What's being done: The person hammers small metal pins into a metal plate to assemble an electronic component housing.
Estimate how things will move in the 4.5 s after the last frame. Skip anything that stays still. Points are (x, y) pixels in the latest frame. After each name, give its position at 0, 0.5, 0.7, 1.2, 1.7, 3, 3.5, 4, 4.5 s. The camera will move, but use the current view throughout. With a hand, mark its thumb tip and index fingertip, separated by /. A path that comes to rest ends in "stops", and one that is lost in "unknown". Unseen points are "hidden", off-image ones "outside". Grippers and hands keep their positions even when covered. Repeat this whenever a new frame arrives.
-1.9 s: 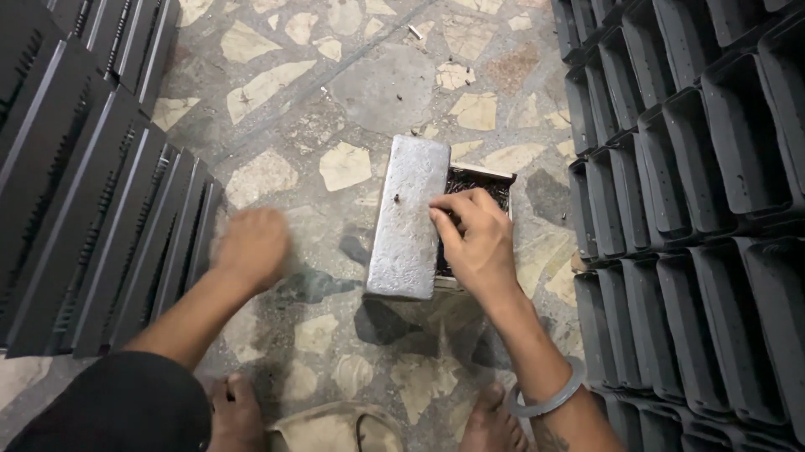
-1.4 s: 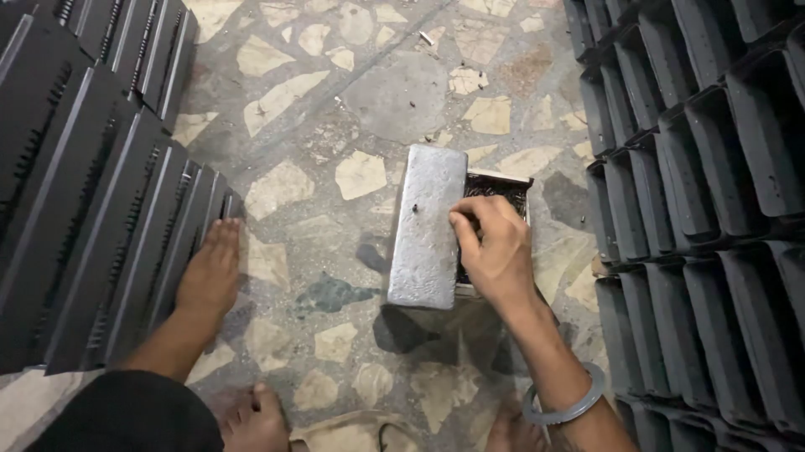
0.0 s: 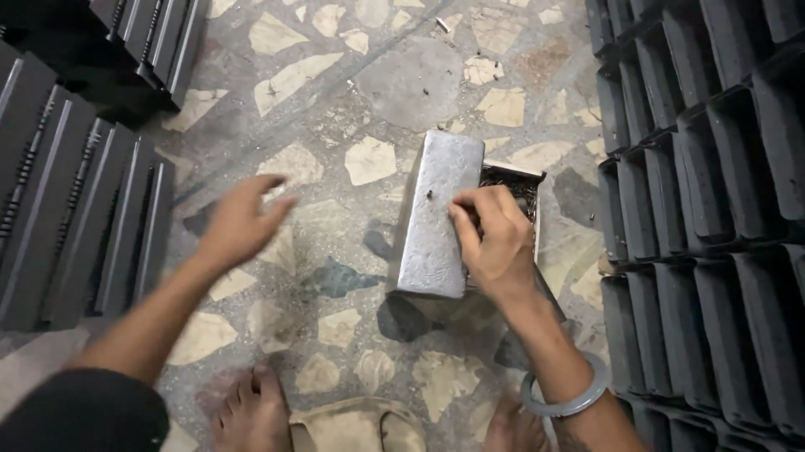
gray metal housing plate: hidden hidden hidden hidden outside outside outside (649, 74) (465, 97)
small metal pin: (429, 195) (433, 199) (438, 207) (436, 211) (443, 213) (443, 213) hidden hidden hidden
small metal pin: (452, 202) (456, 215) (455, 217) (458, 218) (474, 221) (474, 221) (474, 221) hidden hidden
left hand: (292, 203)/(281, 179) (428, 208)/(430, 194) (432, 219)/(433, 204) (428, 220)/(431, 206) (406, 213)/(403, 176) (406, 220)/(410, 189) (469, 201)/(470, 123) (485, 196)/(476, 136) (404, 97)/(418, 128)
right hand: (455, 209)/(460, 198) (457, 222)/(461, 210) (455, 225)/(460, 211) (457, 226)/(460, 211) outside outside unknown

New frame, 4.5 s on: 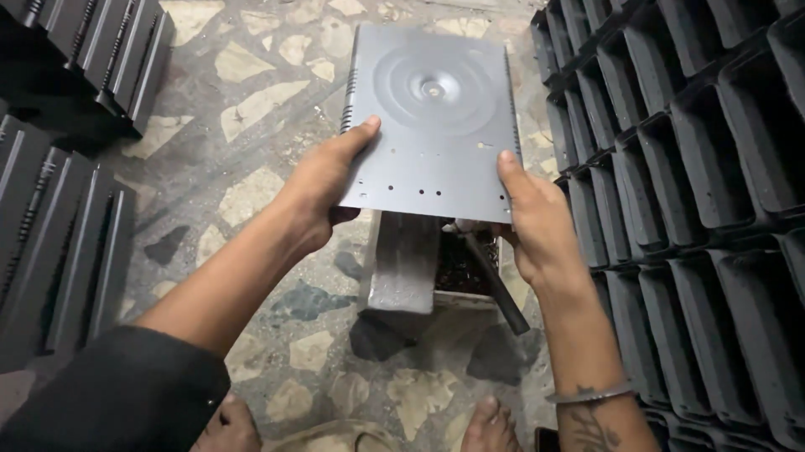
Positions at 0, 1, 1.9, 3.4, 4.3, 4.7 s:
gray metal housing plate: (431, 122) (437, 197) stops
small hammer: (488, 270) hidden hidden (589, 228) (533, 257) (533, 255)
left hand: (375, 122)/(389, 150) (398, 205)/(382, 214) (399, 205)/(384, 214) (392, 199)/(366, 222) (388, 193)/(366, 218) (377, 186)/(363, 208)
right hand: (507, 157)/(476, 174) (488, 237)/(477, 238) (486, 237)/(474, 238) (556, 257)/(557, 268) (510, 356)/(519, 359) (490, 380)/(499, 385)

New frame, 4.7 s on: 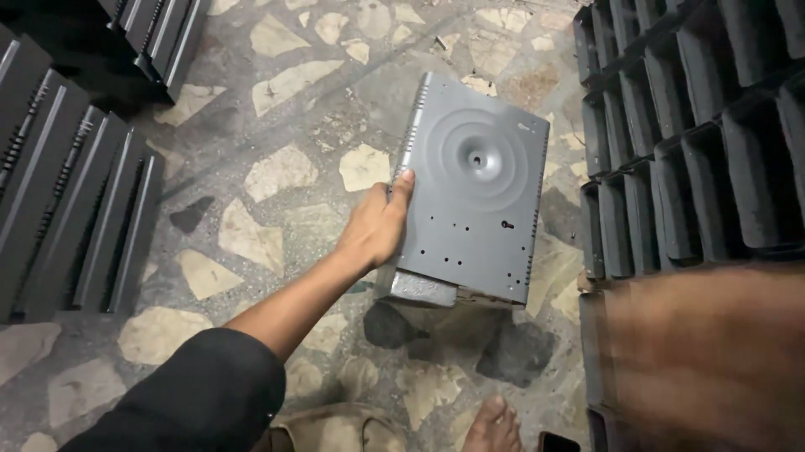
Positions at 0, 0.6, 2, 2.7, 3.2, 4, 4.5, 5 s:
gray metal housing plate: (470, 188) (424, 174) (418, 131) (420, 156) (423, 155) (417, 157) (419, 138) (417, 123)
small hammer: (559, 256) (560, 252) (522, 248) stops
left hand: (407, 173)/(386, 194) (356, 160)/(351, 192) (355, 123)/(358, 162) (378, 165)/(362, 170) (384, 166)/(367, 167) (379, 164)/(365, 171) (376, 143)/(376, 167) (384, 141)/(364, 155)
right hand: (496, 377)/(503, 383) (544, 280)/(555, 292) (461, 259)/(467, 246) (486, 261)/(477, 253) (484, 260)/(473, 252) (489, 261)/(483, 249) (479, 277)/(472, 251) (506, 268)/(504, 245)

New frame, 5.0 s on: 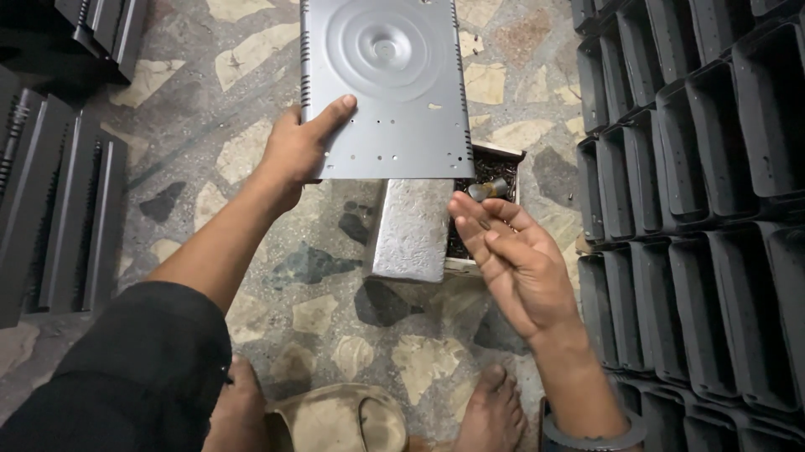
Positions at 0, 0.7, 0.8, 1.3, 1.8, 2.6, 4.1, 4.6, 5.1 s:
gray metal housing plate: (386, 78) (387, 80) (387, 80) (389, 81) (397, 88) (399, 91) (389, 101) stops
small hammer: (491, 198) (491, 198) (491, 198) (491, 198) (491, 198) (491, 198) hidden (542, 282) (493, 232)
small metal pin: (485, 230) (448, 200) (445, 200) (444, 201) hidden hidden hidden hidden hidden
left hand: (350, 100)/(334, 120) (351, 101)/(335, 122) (351, 101)/(335, 123) (349, 101)/(346, 130) (344, 104)/(337, 107) (350, 110)/(331, 104) (349, 119)/(329, 122) (346, 114)/(325, 116) (342, 121)/(325, 126)
right hand: (491, 231)/(488, 207) (455, 205)/(454, 192) (452, 205)/(450, 191) (502, 166)/(491, 160) (476, 194)/(468, 192) (471, 198)/(463, 192) (490, 363)/(504, 356) (523, 329)/(528, 336) (496, 255)/(513, 246)

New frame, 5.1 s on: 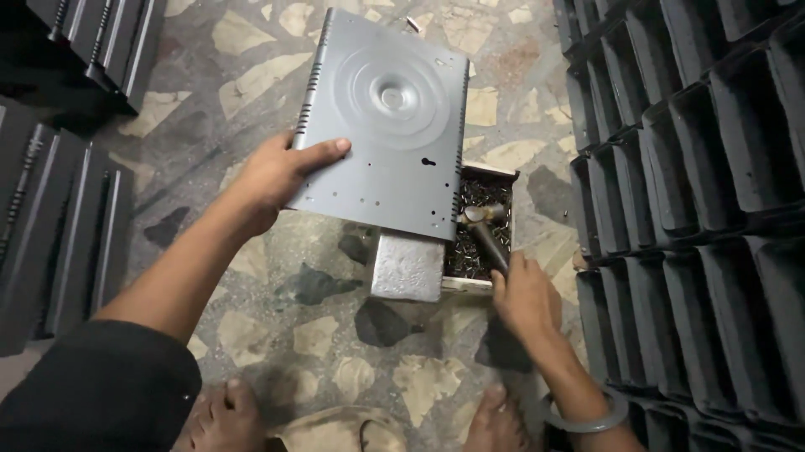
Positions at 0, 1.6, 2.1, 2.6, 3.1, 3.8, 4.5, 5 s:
gray metal housing plate: (382, 126) (410, 275) hidden hidden hidden hidden hidden hidden
left hand: (343, 148)/(328, 152) (470, 174)/(417, 126) (224, 370)/(217, 366) (229, 365)/(226, 369) (227, 364)/(227, 374) (442, 168)/(429, 174) (440, 220)/(439, 192) (409, 208)/(414, 196)
right hand: (497, 271)/(514, 262) (546, 253)/(489, 223) (646, 208)/(603, 199) (573, 234)/(540, 233) (551, 241)/(524, 241) (436, 248)/(439, 249) (482, 202)/(475, 195) (445, 207)/(443, 198)

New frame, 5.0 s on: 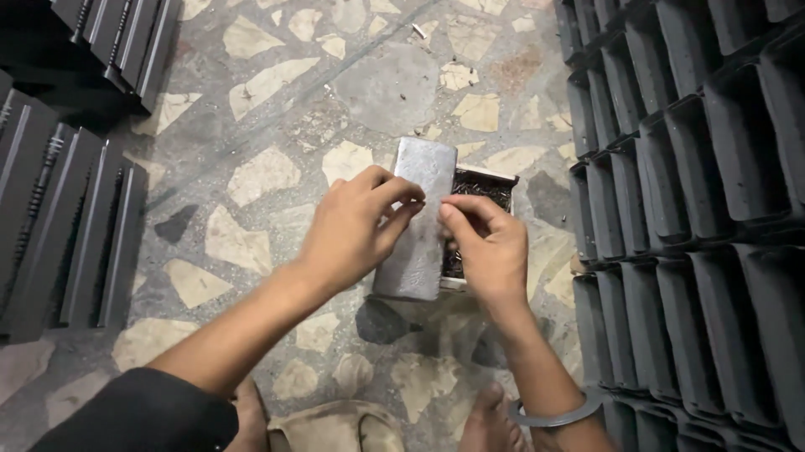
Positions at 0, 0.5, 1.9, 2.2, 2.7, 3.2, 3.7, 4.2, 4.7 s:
gray metal housing plate: hidden hidden hidden outside outside (616, 200) (507, 150) (441, 173) (443, 178)
small metal pin: (423, 202) hidden hidden (405, 215) (405, 215) hidden hidden hidden hidden
small metal pin: (443, 203) (427, 221) (433, 220) (433, 220) (433, 220) hidden hidden hidden hidden
left hand: (412, 210)/(418, 199) (403, 228)/(402, 216) (390, 224)/(387, 193) (378, 211)/(359, 166) (406, 167)/(402, 136) (508, 235)/outside (422, 147)/(404, 123) (392, 181)/(381, 169) (396, 187)/(377, 173)
right hand: (448, 210)/(446, 202) (435, 227)/(436, 215) (482, 211)/(478, 205) outside/(796, 241) (791, 315)/outside (766, 238)/(770, 196) (599, 186)/(603, 162) (491, 217)/(489, 209) (487, 223)/(486, 217)

